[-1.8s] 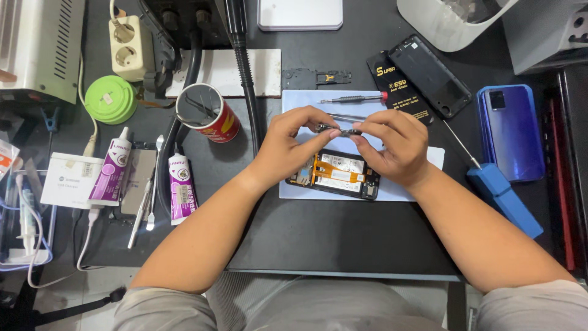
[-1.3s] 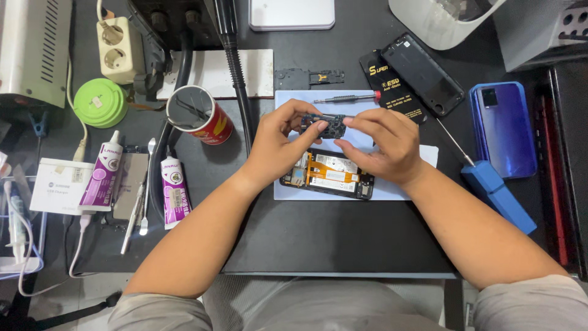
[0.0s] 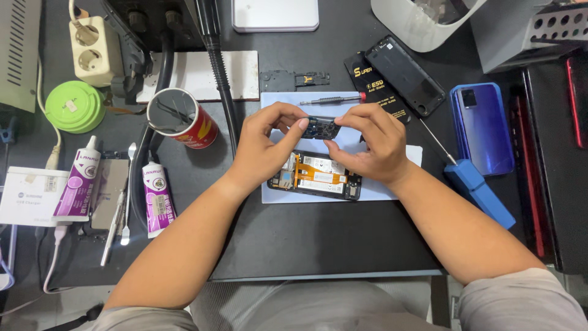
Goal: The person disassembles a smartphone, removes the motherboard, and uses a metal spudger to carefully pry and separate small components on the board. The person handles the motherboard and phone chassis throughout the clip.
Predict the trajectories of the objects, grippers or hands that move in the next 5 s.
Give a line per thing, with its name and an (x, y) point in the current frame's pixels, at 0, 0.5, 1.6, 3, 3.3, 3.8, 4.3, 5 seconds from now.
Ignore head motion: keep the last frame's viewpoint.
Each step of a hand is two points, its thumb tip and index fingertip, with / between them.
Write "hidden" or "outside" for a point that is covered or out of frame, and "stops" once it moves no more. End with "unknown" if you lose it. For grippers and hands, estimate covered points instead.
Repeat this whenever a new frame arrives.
blue smartphone motherboard: (319, 128) (319, 126) (297, 118) (288, 121) (288, 123) (291, 128) (292, 130) (282, 123)
small blue circuit board: hidden hidden hidden hidden (321, 116) (313, 125) stops
left hand: (305, 124)/(304, 119) (306, 124)/(302, 122) (311, 138)/(301, 111) (298, 133)/(293, 101) (298, 134)/(293, 106) (303, 140)/(292, 118) (305, 141)/(297, 123) (299, 123)/(297, 118)
right hand: (327, 139)/(340, 120) (328, 138)/(340, 120) (358, 122)/(341, 115) (331, 124)/(332, 118) (333, 124)/(330, 119) (324, 134)/(325, 130) stops

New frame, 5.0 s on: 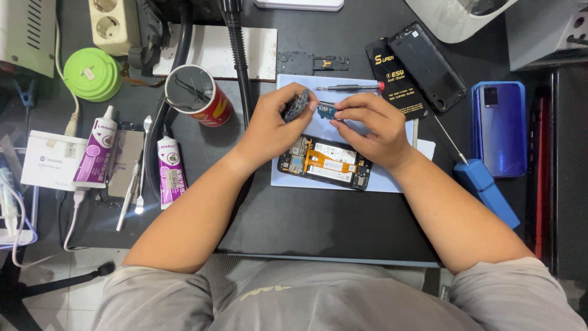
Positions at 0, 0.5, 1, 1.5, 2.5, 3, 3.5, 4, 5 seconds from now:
blue smartphone motherboard: (296, 106) (304, 117) (307, 121) (309, 124) (308, 123) (308, 123) (305, 121) (307, 121) (310, 125)
left hand: (313, 107)/(312, 102) (324, 120)/(321, 112) (326, 127)/(323, 115) (319, 133)/(323, 116) (317, 136)/(315, 115) (316, 137)/(314, 116) (317, 132)/(314, 113) (315, 133)/(311, 109) (315, 139)/(316, 120)
right hand: (334, 123)/(340, 114) (339, 117)/(340, 110) (343, 120)/(338, 113) (338, 125)/(332, 120) (328, 126)/(330, 111) (326, 131)/(329, 114) (329, 125)/(329, 110) stops

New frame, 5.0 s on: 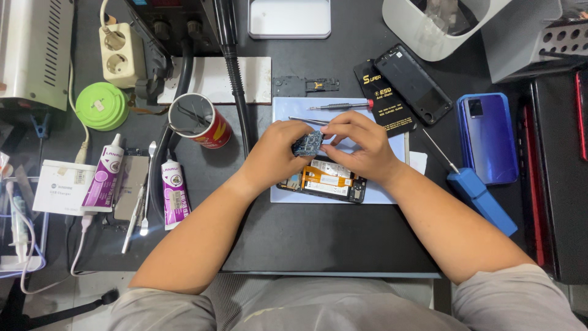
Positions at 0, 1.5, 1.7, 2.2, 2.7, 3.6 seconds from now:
blue smartphone motherboard: (307, 143) (305, 143) (300, 136) (282, 114) (307, 125) (322, 114)
small blue circuit board: (327, 137) (326, 141) (326, 134) (331, 110) (326, 113) hidden
left hand: (312, 156)/(312, 138) (314, 156)/(308, 137) (312, 147)/(308, 124) (296, 130)/(280, 99) (307, 139)/(313, 112) (316, 135)/(309, 95)
right hand: (325, 144)/(324, 130) (325, 148)/(327, 133) (329, 138)/(331, 126) (340, 118)/(344, 109) (330, 142)/(332, 116) (330, 133)/(341, 97)

